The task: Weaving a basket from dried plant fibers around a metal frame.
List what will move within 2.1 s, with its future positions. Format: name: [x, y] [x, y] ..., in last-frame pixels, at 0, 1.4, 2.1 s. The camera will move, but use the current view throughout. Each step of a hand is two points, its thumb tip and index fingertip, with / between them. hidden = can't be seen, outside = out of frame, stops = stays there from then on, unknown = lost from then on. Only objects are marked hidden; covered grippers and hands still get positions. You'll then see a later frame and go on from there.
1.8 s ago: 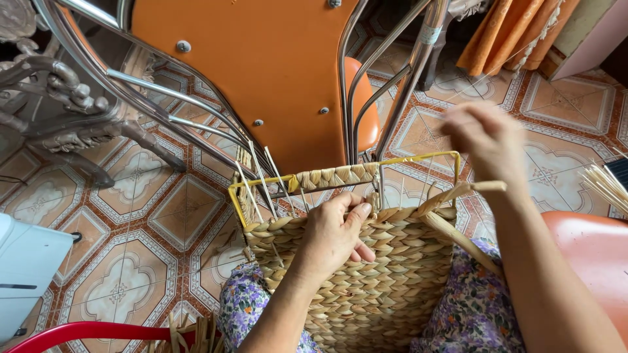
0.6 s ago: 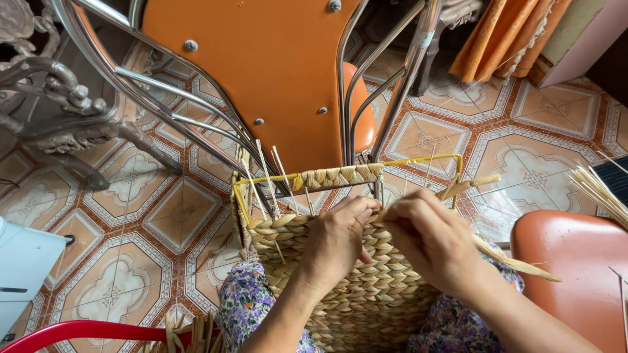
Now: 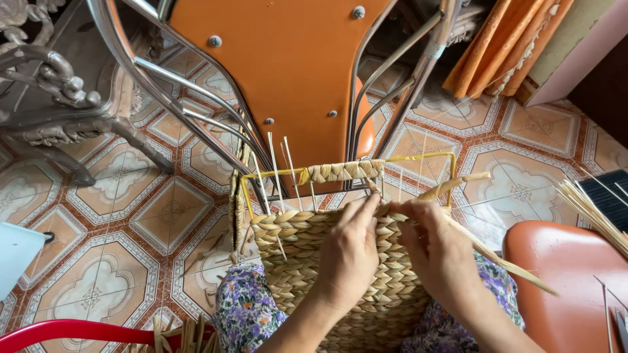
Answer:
left hand: [372, 220]/[374, 199] [381, 199]/[391, 191] [384, 193]/[382, 193]
right hand: [405, 223]/[404, 207] [399, 220]/[405, 213] [463, 212]/[461, 209]

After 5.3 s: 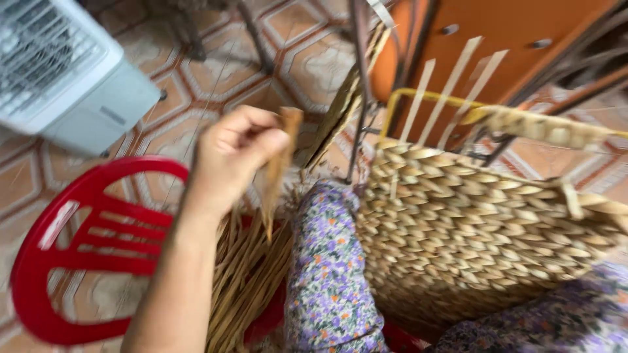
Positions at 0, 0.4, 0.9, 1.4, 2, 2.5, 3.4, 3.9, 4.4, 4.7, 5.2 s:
woven basket with yellow metal frame: [481, 216] [560, 261] [516, 235] [507, 226] [508, 228] [507, 229] [493, 227] [527, 235] [515, 228] [520, 229] [487, 225]
long tapered dried fiber strand: [278, 167] [558, 245] outside outside outside outside outside outside outside outside outside
left hand: [282, 140]/[283, 130] [594, 221]/[594, 213] outside [626, 236]/outside outside outside outside/[627, 211] outside outside outside outside
right hand: [587, 291]/[586, 256] [585, 247]/[585, 209] outside outside outside outside outside outside outside outside [627, 229]/[621, 202]

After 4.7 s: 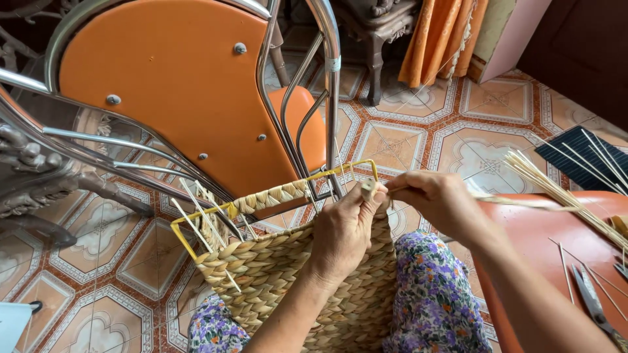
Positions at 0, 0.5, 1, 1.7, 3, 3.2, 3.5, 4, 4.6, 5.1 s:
long tapered dried fiber strand: [486, 198] [415, 154] [352, 115] [319, 272] [352, 273] [352, 273] [365, 240] [260, 148] [249, 180] [363, 169]
left hand: [379, 194]/[382, 188] [370, 186]/[362, 183] [379, 200]/[364, 202] [298, 305]/[299, 323] [339, 222]/[323, 204] [311, 227]/[313, 231] [347, 245]/[339, 232] [279, 228]/[309, 245] [351, 211]/[349, 211] [362, 223]/[361, 217]
right hand: [394, 195]/[388, 185] [386, 203]/[376, 185] [390, 200]/[373, 196] [398, 221]/[386, 193] [367, 207]/[361, 192] [371, 197]/[373, 193] [375, 196]/[374, 182] [366, 213]/[364, 201] [371, 195]/[366, 189] [375, 196]/[371, 192]

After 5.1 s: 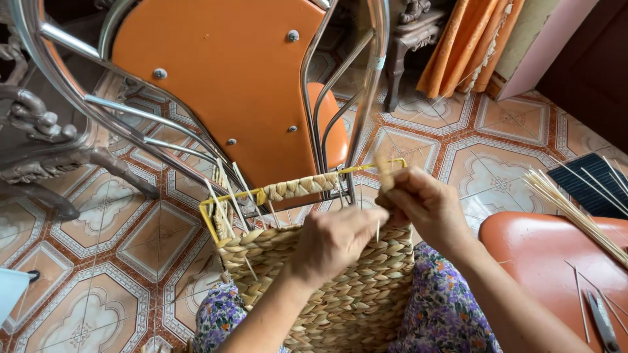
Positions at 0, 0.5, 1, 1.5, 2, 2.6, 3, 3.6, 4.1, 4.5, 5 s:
long tapered dried fiber strand: [383, 167] [266, 239] [344, 219] [358, 250] [372, 282] [358, 237] [317, 214] [271, 157] [370, 146] [362, 176] [358, 183]
left hand: [382, 218]/[382, 212] [317, 230]/[316, 231] [338, 233]/[340, 219] [360, 210]/[355, 204] [354, 222]/[351, 211] [344, 253]/[344, 216] [303, 284]/[308, 273] [351, 247]/[345, 242] [328, 198]/[331, 189] [313, 217]/[312, 218] [317, 215]/[314, 208]
right hand: [391, 194]/[388, 191] [376, 198]/[380, 196] [376, 224]/[367, 198] [371, 206]/[374, 197] [363, 206]/[358, 198] [382, 196]/[378, 189] [349, 212]/[348, 202] [357, 203]/[356, 193] [351, 202]/[357, 203] [391, 210]/[385, 199] [369, 259]/[362, 241]

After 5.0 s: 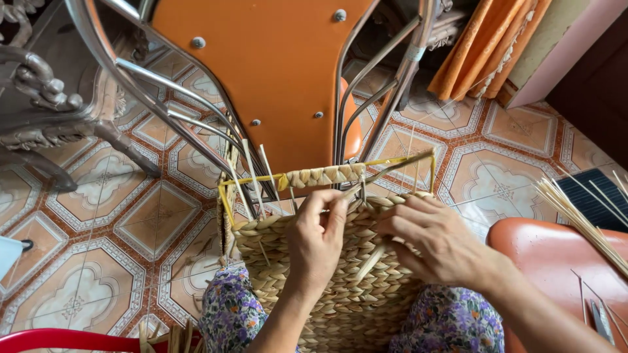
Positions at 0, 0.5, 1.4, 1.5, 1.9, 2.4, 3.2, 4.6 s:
long tapered dried fiber strand: [383, 172] [326, 195] [457, 264] [457, 238] [448, 266] [455, 212] [451, 212] [450, 236]
left hand: [338, 201]/[335, 193] [309, 214]/[317, 194] [409, 276]/[427, 273] [407, 258]/[410, 249] [388, 232]/[366, 221] [360, 207]/[348, 203] [349, 190]/[342, 190] [361, 191]/[358, 187]
right hand: [388, 248]/[383, 229] [378, 225]/[378, 202] [385, 232]/[380, 207] [392, 226]/[389, 207] [385, 235]/[377, 219] [417, 195]/[415, 185] [390, 160]/[371, 153] [450, 171]/[434, 171]

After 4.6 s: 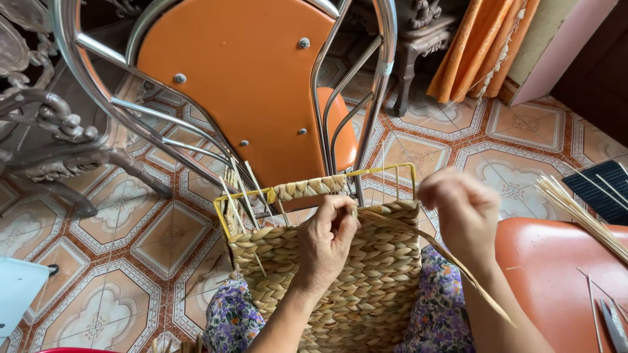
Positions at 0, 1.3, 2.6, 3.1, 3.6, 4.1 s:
long tapered dried fiber strand: [442, 250] [350, 257] [409, 247] [382, 225] [401, 207] [388, 203]
left hand: [351, 208]/[348, 205] [342, 222]/[369, 196] [358, 202]/[359, 197] [367, 202]/[380, 198] [374, 195]/[372, 195] [378, 198]/[377, 197]
right hand: [437, 184]/[422, 185] [370, 240]/[358, 216] [384, 216]/[377, 198] [412, 214]/[417, 200] [397, 228]/[392, 215] [397, 210]/[395, 203]

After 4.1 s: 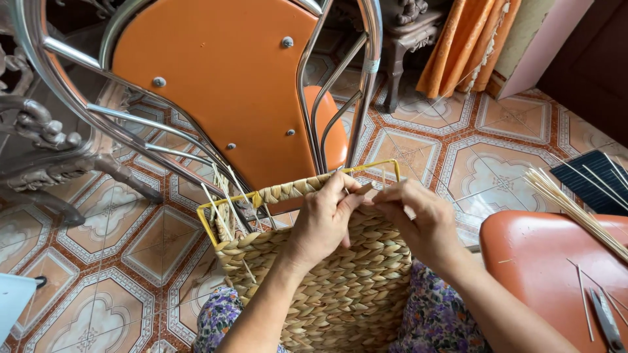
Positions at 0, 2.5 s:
woven basket with yellow metal frame: [312, 257] [320, 269]
left hand: [363, 197]/[361, 196] outside
right hand: [382, 207]/[380, 200] [380, 319]/[366, 275]

